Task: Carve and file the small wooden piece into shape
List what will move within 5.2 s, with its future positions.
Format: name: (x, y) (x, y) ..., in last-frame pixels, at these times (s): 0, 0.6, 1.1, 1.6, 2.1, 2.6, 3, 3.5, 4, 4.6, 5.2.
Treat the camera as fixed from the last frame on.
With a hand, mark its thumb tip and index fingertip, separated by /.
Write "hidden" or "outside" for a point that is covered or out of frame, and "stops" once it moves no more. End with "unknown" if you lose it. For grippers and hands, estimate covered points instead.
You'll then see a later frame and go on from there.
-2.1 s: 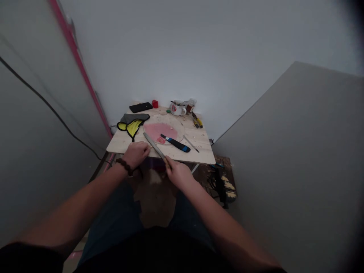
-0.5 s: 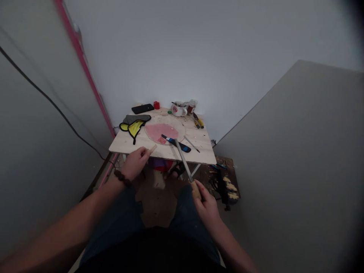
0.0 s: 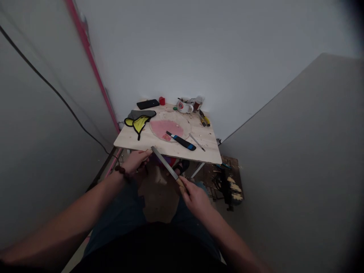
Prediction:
metal file with wooden handle: (169, 168) (160, 157) (156, 152) (155, 150) (161, 152) (165, 163) (165, 167) (160, 159) (156, 151) (162, 156) (163, 153)
right hand: (184, 190)/(178, 177) (173, 178)/(168, 166) (169, 171)/(165, 160) (166, 167)/(164, 157) (171, 170)/(169, 159) (175, 184)/(171, 171) (175, 187)/(170, 174) (171, 180)/(168, 168) (166, 170)/(164, 159) (172, 176)/(169, 164) (171, 171)/(170, 160)

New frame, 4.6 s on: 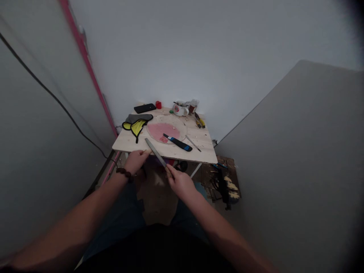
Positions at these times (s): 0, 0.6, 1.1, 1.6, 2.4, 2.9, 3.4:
metal file with wooden handle: (160, 158) (161, 155) (165, 168) (167, 171) (154, 156) (153, 155) (157, 158)
right hand: (170, 176)/(167, 166) (169, 172)/(168, 161) (179, 188)/(174, 176) (179, 191)/(175, 179) (166, 174)/(164, 163) (163, 173)/(162, 162) (167, 176)/(165, 165)

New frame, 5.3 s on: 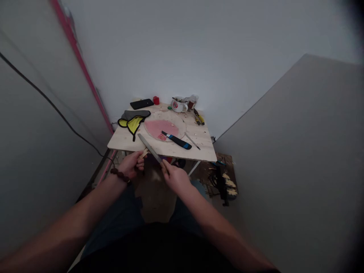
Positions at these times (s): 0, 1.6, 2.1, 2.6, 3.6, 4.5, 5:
metal file with wooden handle: (154, 153) (202, 162) (184, 161) (184, 168) (184, 181) (174, 178) (168, 167)
small wooden stick: (144, 153) (164, 145) (154, 154) (175, 169) (150, 155) (176, 173) (185, 173)
left hand: (146, 152)/(145, 155) (159, 148)/(158, 160) (158, 147)/(153, 163) (174, 163)/(165, 172) (149, 158)/(140, 165) (167, 173)/(169, 174) (175, 173)/(177, 176)
right hand: (165, 173)/(164, 161) (207, 195)/(206, 184) (207, 193)/(202, 180) (210, 194)/(203, 178) (204, 205)/(198, 199) (197, 200)/(189, 193) (196, 197)/(190, 191)

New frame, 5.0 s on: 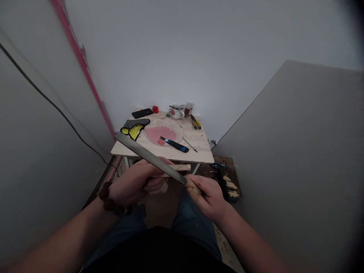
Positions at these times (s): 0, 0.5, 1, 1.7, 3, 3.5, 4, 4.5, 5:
metal file with wooden handle: (163, 166) (194, 177) (166, 171) (160, 172) (157, 165) (167, 179) (171, 175) (169, 176) (160, 167)
small wooden stick: (175, 168) (147, 147) (149, 152) (137, 138) (145, 147) (140, 141) (145, 143) (151, 145) (151, 149)
left hand: (166, 168)/(168, 171) (143, 151)/(148, 150) (149, 150)/(156, 153) (130, 138)/(144, 140) (147, 151)/(157, 146) (133, 142)/(145, 139) unknown
right hand: (189, 192)/(183, 186) (202, 198)/(200, 194) (180, 193)/(177, 190) (180, 205)/(174, 187) (171, 196)/(166, 178) (182, 204)/(177, 187) (185, 204)/(179, 191) (184, 204)/(177, 191) (164, 181)/(164, 177)

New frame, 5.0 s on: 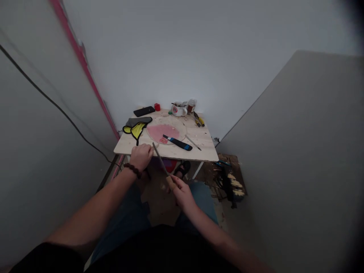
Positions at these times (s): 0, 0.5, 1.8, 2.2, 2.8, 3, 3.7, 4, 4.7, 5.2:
metal file with wooden handle: (163, 166) (162, 161) (158, 153) (161, 157) (165, 160) (165, 164) (163, 164) (164, 164) (163, 167) (157, 150)
right hand: (167, 181)/(168, 176) (165, 173)/(165, 170) (161, 162)/(158, 161) (165, 173)/(163, 166) (169, 167)/(166, 170) (170, 174)/(167, 179) (168, 170)/(164, 176) (167, 170)/(166, 180) (167, 182)/(165, 173) (158, 161)/(157, 154)

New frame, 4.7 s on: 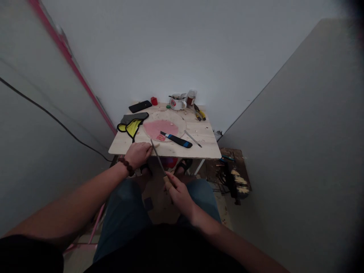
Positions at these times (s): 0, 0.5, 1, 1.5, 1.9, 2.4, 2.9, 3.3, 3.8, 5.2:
metal file with wooden handle: (162, 167) (155, 149) (161, 163) (157, 156) (155, 149) (155, 149) (190, 165) (192, 166) (199, 178) (189, 98)
small wooden stick: (154, 146) (154, 147) (155, 146) (155, 146) (154, 146) (155, 146) (153, 142) (151, 145) (151, 149) (152, 168)
left hand: (153, 148)/(149, 153) (153, 147)/(149, 152) (152, 148)/(149, 152) (152, 147)/(149, 152) (152, 147)/(150, 152) (152, 148)/(150, 152) (152, 142)/(151, 149) (150, 144)/(154, 145) (147, 148)/(156, 152) (155, 158)/(156, 172)
right hand: (166, 183)/(163, 173) (155, 161)/(155, 153) (166, 181)/(163, 169) (160, 170)/(158, 161) (159, 163)/(157, 155) (160, 164)/(158, 156) (194, 189)/(194, 176) (191, 190)/(187, 191) (199, 206)/(193, 194) (159, 159)/(170, 165)

